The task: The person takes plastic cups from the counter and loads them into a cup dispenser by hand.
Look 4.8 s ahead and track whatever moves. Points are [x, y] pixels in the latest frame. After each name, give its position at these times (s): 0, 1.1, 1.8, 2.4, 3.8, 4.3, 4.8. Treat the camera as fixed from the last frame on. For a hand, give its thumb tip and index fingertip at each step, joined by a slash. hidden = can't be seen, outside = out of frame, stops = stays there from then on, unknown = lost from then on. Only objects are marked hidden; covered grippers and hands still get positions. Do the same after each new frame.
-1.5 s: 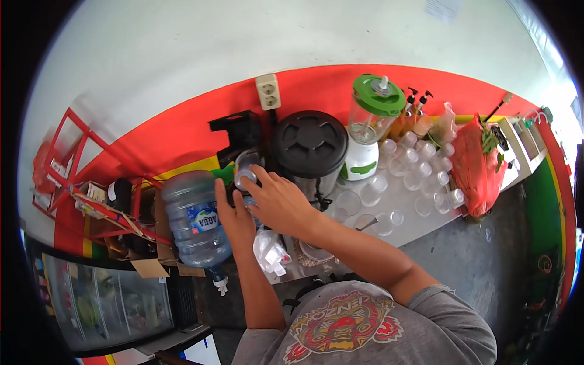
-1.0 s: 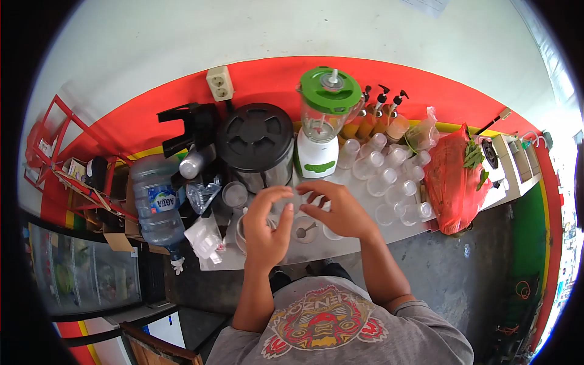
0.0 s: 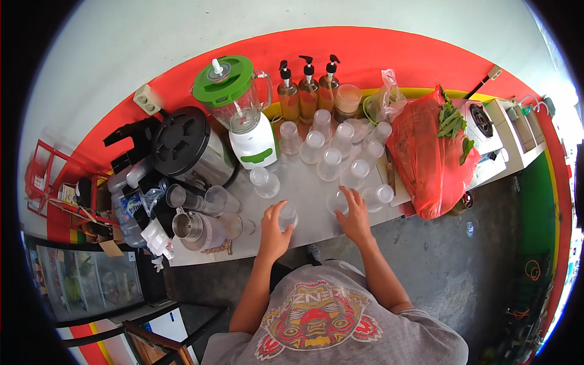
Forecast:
stack of clear plastic cups: [339, 201] [308, 204] [300, 194] [303, 193] [133, 179] [127, 180] [124, 179]
left hand: [291, 226]/[285, 202] [297, 226]/[284, 201] [285, 223]/[263, 199] [271, 229]/[269, 221] [127, 205]/[124, 201] [126, 195]/[121, 188] [130, 190]/[128, 181]
right hand: [338, 210]/[342, 187] [307, 214]/[305, 192] [312, 194]/[319, 179] [313, 199]/[326, 181] [136, 199]/[134, 167] [126, 197]/[134, 170] [132, 200]/[121, 176]

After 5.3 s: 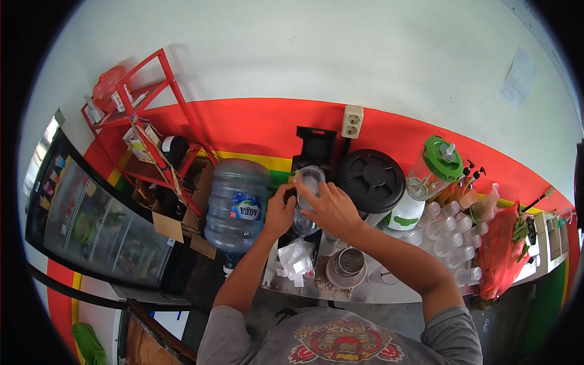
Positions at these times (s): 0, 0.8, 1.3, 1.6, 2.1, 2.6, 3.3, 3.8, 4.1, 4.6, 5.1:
stack of clear plastic cups: [467, 276] [467, 276] [467, 276] [467, 276] [467, 276] [467, 276] [458, 276] [464, 269] [464, 268] [457, 265] [434, 253]
left hand: [292, 197]/[293, 184] [294, 193]/[297, 184] [292, 191]/[295, 185] [293, 195]/[292, 187] [360, 230]/[363, 224] [457, 265]/[457, 264] [448, 280]/[447, 275] [463, 277]/[463, 272] [462, 277]/[461, 274] [461, 270]/[459, 265] [440, 264]/[436, 256]
right hand: [305, 213]/[298, 180] [309, 192]/[319, 179] [307, 187]/[321, 183] [319, 198]/[332, 185] [420, 243]/[419, 239] [473, 268]/[474, 266] [471, 277]/[476, 266] [480, 271]/[481, 259] [481, 270]/[482, 256] [475, 269]/[476, 257] [444, 280]/[455, 261]

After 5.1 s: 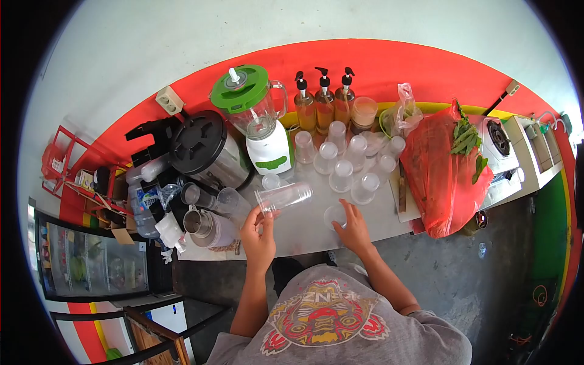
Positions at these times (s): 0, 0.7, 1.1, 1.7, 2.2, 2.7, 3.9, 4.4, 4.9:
stack of clear plastic cups: [284, 196] [310, 199] [301, 192] [235, 178] [194, 181] [152, 177] [152, 169] stops
left hand: [268, 213]/[268, 203] [284, 217]/[281, 198] [265, 218]/[262, 193] [197, 207]/[188, 183] [153, 207]/[149, 196] [146, 204]/[136, 189] [150, 203]/[145, 190] [155, 208]/[154, 207] [212, 215]/[216, 211]
right hand: [335, 224]/[343, 199] [317, 208]/[324, 177] [306, 200]/[316, 168] [234, 196]/[239, 160] [191, 202]/[189, 172] [150, 195]/[140, 174] [145, 187]/[138, 168] [201, 194]/[202, 183] [281, 191]/[285, 186]

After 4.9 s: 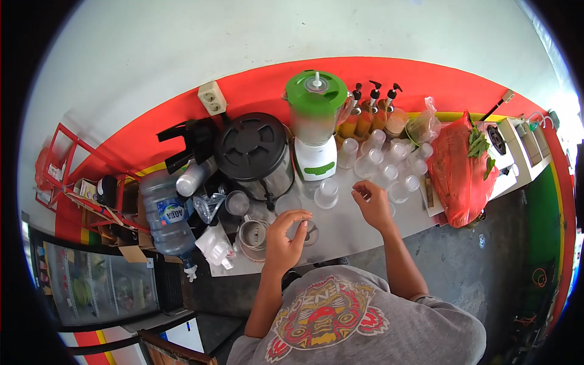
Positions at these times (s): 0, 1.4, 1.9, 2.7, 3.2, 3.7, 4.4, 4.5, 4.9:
stack of clear plastic cups: [404, 188] [418, 190] [399, 195] [391, 198] [398, 196] [402, 195] [389, 195] [386, 199] [379, 206]
clear plastic cup: hidden hidden hidden hidden [363, 220] [351, 223] [358, 222] stops
left hand: [303, 223]/[307, 218] [392, 209]/[393, 197] [391, 212]/[392, 203] [390, 217]/[363, 197] [365, 232]/[352, 211] [355, 235]/[341, 214] [389, 229]/[375, 197] [390, 231]/[373, 197] [379, 240]/[359, 199]
right hand: [354, 194]/[356, 189] [432, 190]/[437, 176] [416, 195]/[419, 177] [391, 217]/[400, 189] [391, 222]/[402, 191] [395, 219]/[405, 193] [390, 221]/[385, 195] [388, 221]/[383, 198] [409, 205]/[408, 175]

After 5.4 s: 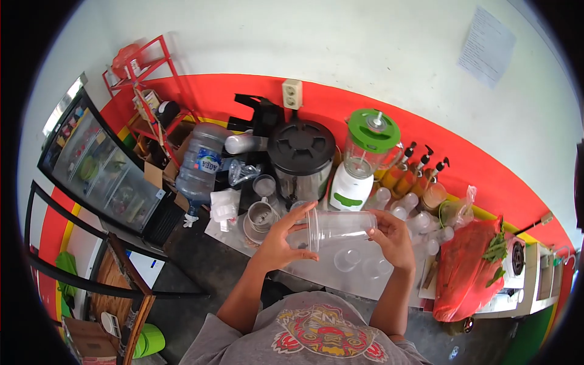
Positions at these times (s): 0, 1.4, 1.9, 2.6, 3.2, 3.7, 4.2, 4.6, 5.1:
stack of clear plastic cups: [341, 229] [248, 119] [245, 110] [256, 113] [259, 117] stops
left hand: [318, 264]/[312, 203] [224, 161]/[223, 142] [233, 164]/[231, 141] [233, 164]/[229, 139] [235, 166]/[229, 140] [230, 163]/[225, 140] [259, 178]/[258, 174] [359, 237]/[364, 234] [397, 265]/[407, 256]
right hand: [365, 228]/[366, 211] [252, 138]/[251, 117] [244, 123]/[238, 102] [250, 122]/[248, 112] [253, 125]/[254, 120] [247, 130]/[257, 121] [351, 201]/[360, 194] [409, 255]/[413, 251] [422, 254]/[444, 240]

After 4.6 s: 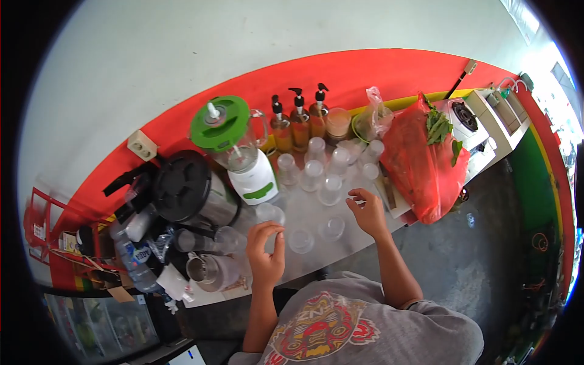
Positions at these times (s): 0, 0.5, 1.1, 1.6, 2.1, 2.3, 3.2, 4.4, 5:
clear plastic cup: [300, 240] [300, 240] [300, 240] hidden hidden hidden [304, 242] [243, 267] hidden
stack of clear plastic cups: [367, 175] [370, 173] [364, 193] [350, 194] [344, 199] [348, 206] [327, 218] [278, 216] [198, 228]
left hand: [278, 234]/[280, 230] [344, 220]/[347, 204] [344, 218]/[344, 200] [336, 215]/[335, 207] [326, 225]/[324, 217] [332, 232]/[328, 219] [304, 245]/[297, 228] [250, 254]/[247, 245] [163, 260]/[162, 252]
right hand: [348, 201]/[350, 194] [364, 186]/[375, 158] [370, 194]/[381, 178] [365, 196]/[370, 177] [353, 203]/[361, 180] [354, 210]/[364, 184] [328, 228]/[328, 205] [281, 226]/[280, 196] [201, 249]/[191, 216]

